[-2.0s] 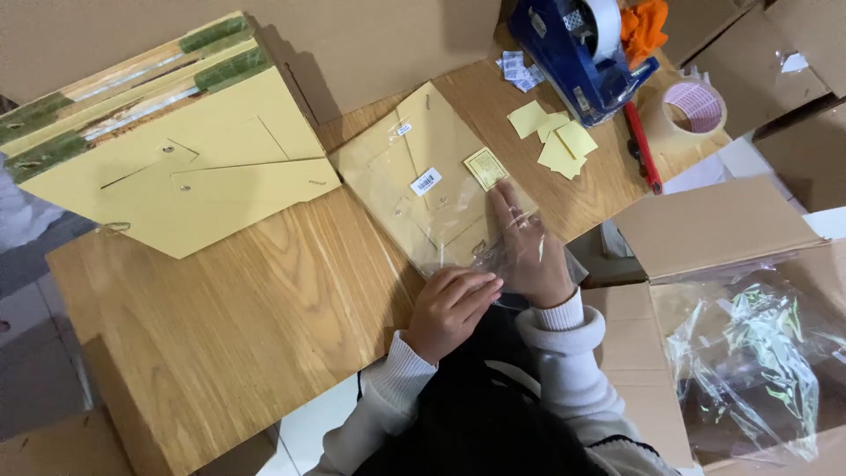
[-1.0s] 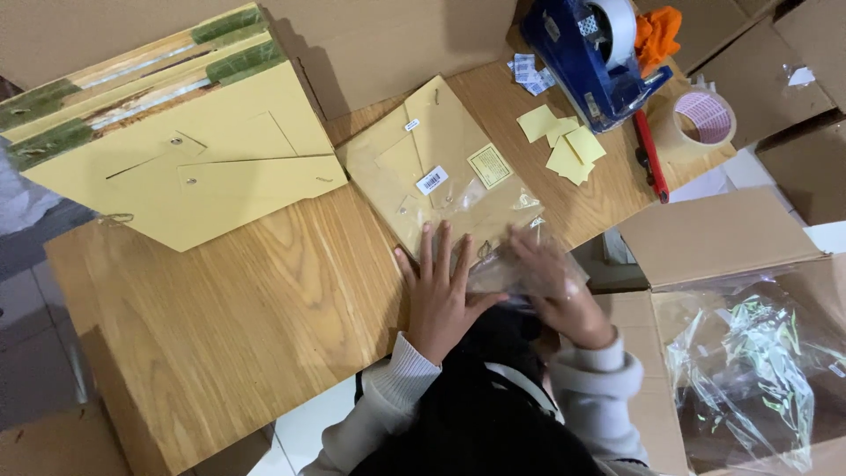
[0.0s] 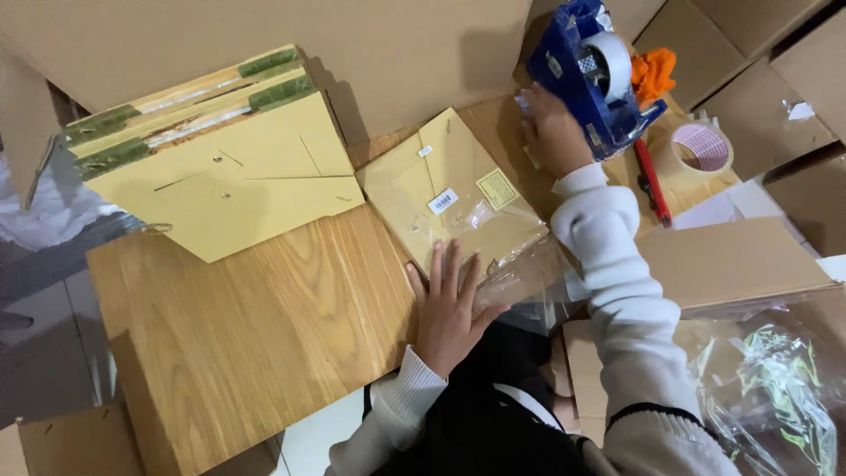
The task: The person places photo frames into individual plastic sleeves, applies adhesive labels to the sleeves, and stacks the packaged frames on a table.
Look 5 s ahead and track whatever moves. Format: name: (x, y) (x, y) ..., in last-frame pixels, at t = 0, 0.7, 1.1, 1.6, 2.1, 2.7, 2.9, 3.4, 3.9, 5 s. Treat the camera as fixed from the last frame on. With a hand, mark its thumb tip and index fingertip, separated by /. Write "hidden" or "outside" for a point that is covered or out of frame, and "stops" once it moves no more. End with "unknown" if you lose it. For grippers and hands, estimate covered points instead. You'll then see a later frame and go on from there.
white and blue silica gel packet: hidden (564, 117) (567, 118) (585, 106) (661, 279) (553, 299) (560, 283) (535, 261) (537, 258) (549, 260)
left hand: (512, 306)/(480, 256) (512, 305)/(479, 257) (507, 307)/(483, 253) (509, 308)/(484, 252) (508, 307)/(483, 254) (509, 305)/(504, 263) (509, 305)/(508, 264) (505, 304)/(503, 267) (495, 302)/(499, 264) (497, 299)/(505, 278)
right hand: (524, 120)/(523, 90) (556, 120)/(559, 108) (556, 119)/(571, 113) (579, 111)/(584, 106) (665, 279)/(680, 271) (560, 299)/(571, 272) (559, 295)/(571, 268) (542, 287)/(529, 255) (536, 281)/(520, 281) (553, 275)/(541, 274)

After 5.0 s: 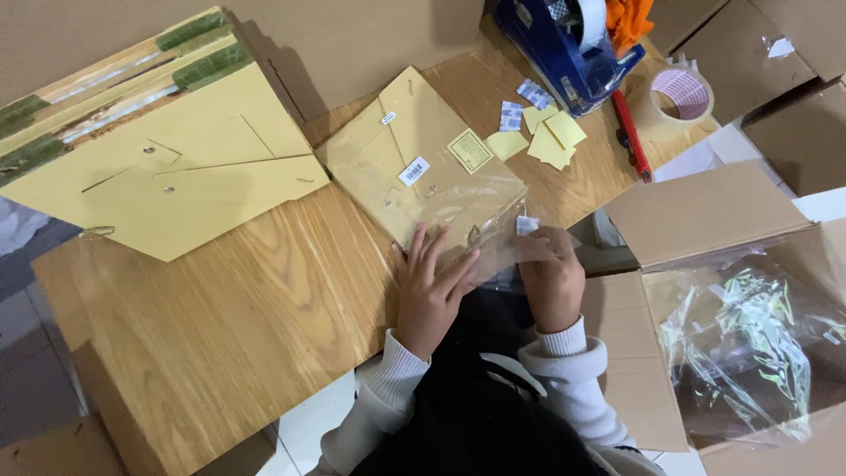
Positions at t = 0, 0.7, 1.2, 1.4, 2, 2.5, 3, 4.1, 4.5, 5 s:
white and blue silica gel packet: (527, 226) (499, 224) (479, 197) (469, 185) (453, 181) (456, 171) (456, 166) (448, 169) (447, 169) (449, 193)
right hand: (532, 241)/(520, 241) (507, 239)/(507, 231) (500, 231)/(488, 216) (486, 232)/(470, 204) (483, 234)/(476, 192) (475, 230)/(476, 183) (475, 230)/(479, 175) (487, 227)/(475, 180) (485, 230)/(477, 180) (560, 287)/(546, 279)

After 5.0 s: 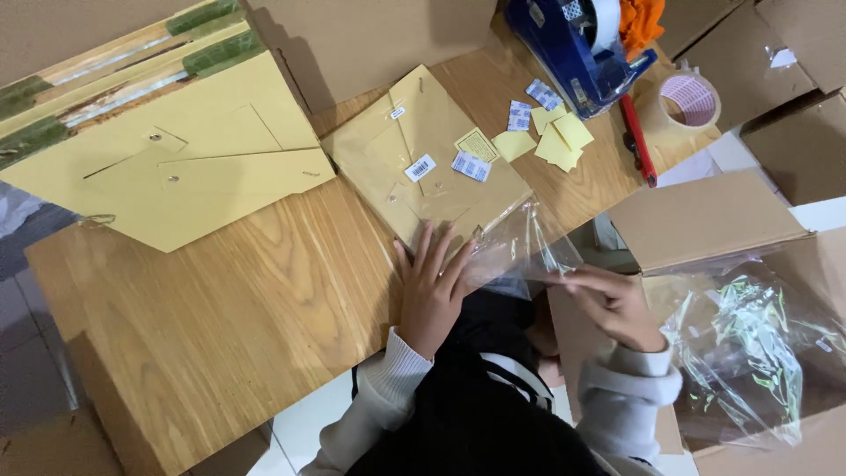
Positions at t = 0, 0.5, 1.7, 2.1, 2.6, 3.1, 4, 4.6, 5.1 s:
yellow-backed photo frame in clear plastic sleeve: (427, 168) (426, 179) (423, 191) (423, 188) (423, 188) (422, 187) (424, 191) (442, 287) (399, 308)
white and blue silica gel packet: (472, 167) (472, 167) (472, 167) (472, 167) (472, 167) (472, 167) (472, 167) (516, 283) hidden
left hand: (469, 269)/(477, 241) (446, 280)/(460, 258) (439, 287)/(433, 264) (448, 285)/(435, 261) (464, 291)/(436, 258) (462, 300)/(429, 261) (447, 312)/(442, 313) (430, 394)/(420, 376) (307, 319)/(287, 269)
right hand: (567, 289)/(553, 281) (564, 256)/(554, 246) (495, 286)/(507, 285) (486, 265)/(501, 236) (479, 276)/(487, 238) (472, 280)/(469, 253) (494, 292)/(510, 270) (532, 331)/(529, 324) (490, 227)/(487, 215)

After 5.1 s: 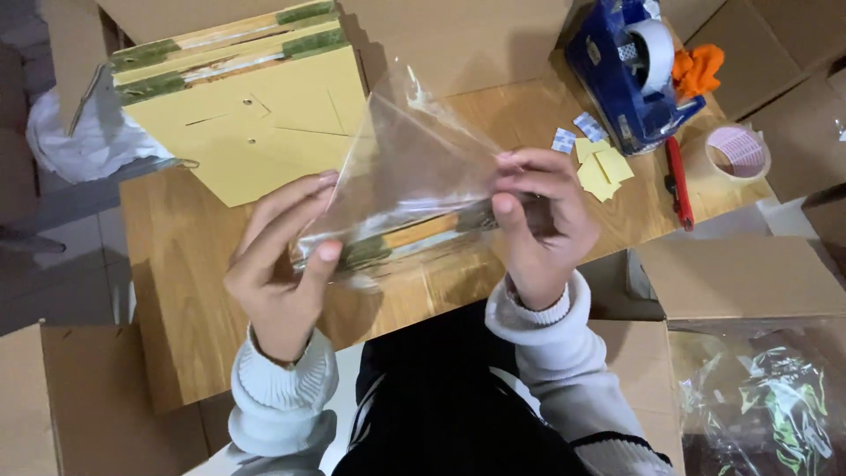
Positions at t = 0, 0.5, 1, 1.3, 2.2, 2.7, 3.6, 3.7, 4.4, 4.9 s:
yellow-backed photo frame in clear plastic sleeve: (412, 249) (407, 250) (384, 242) (389, 245) (372, 205) (372, 211) (374, 210) (372, 212) (377, 222) (378, 221)
left hand: (337, 237)/(330, 197) (352, 249)/(338, 238) (319, 214)/(221, 158) (327, 233)/(309, 178) (315, 188)/(296, 108) (352, 181)/(314, 134) (344, 155)/(283, 38) (320, 161)/(264, 44) (257, 225)/(283, 216) (294, 244)/(307, 174)
right hand: (503, 194)/(503, 188) (512, 201)/(514, 194) (464, 177)/(469, 167) (497, 204)/(494, 153) (456, 181)/(435, 128) (419, 174)/(399, 62) (456, 161)/(410, 116) (458, 164)/(414, 122) (498, 186)/(452, 159) (497, 179)/(447, 147)

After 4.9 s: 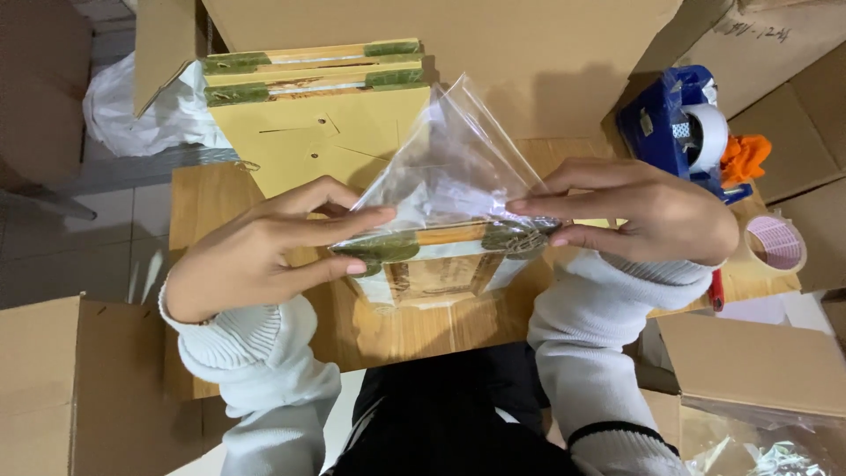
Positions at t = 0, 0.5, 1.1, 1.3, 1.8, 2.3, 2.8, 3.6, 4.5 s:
yellow-backed photo frame in clear plastic sleeve: (442, 264) (442, 264) (439, 260) (441, 259) (441, 260) (438, 257) (445, 251) (428, 275) (426, 274)
white and blue silica gel packet: hidden hidden hidden hidden hidden hidden (454, 191) (448, 223) (448, 223)
left hand: (355, 271)/(386, 211) (371, 268)/(394, 202) (378, 270)/(398, 201) (383, 263)/(400, 202) (382, 266)/(403, 215) (376, 251)/(392, 202) (390, 313)/(396, 296) (417, 366)/(409, 353) (421, 348)/(425, 339)
right hand: (558, 242)/(521, 207) (555, 241)/(520, 199) (538, 244)/(505, 196) (534, 246)/(504, 197) (530, 248)/(503, 198) (521, 241)/(506, 198) (532, 278)/(530, 266) (447, 363)/(467, 338) (449, 363)/(439, 340)

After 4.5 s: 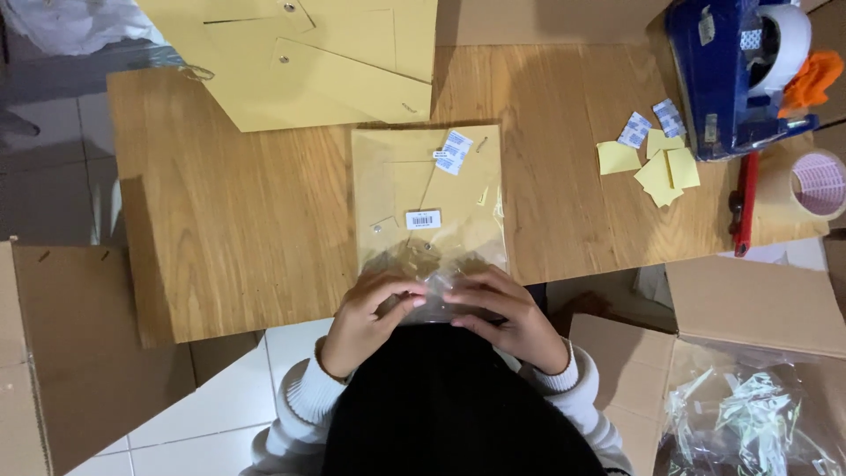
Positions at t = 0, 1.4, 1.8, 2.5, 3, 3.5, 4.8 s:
yellow-backed photo frame in clear plastic sleeve: (428, 217) (431, 227) stops
left hand: (422, 299)/(427, 290) (435, 386)/(430, 366) (433, 364)/(422, 351) (429, 360)/(427, 356) (431, 365)/(435, 360) (404, 362)/(404, 357) (419, 306)/(418, 293)
right hand: (453, 316)/(443, 293) (454, 381)/(459, 378) (450, 353)/(449, 347) (447, 354)/(444, 350) (438, 364)/(432, 349) (442, 361)/(436, 348) (436, 302)/(444, 300)

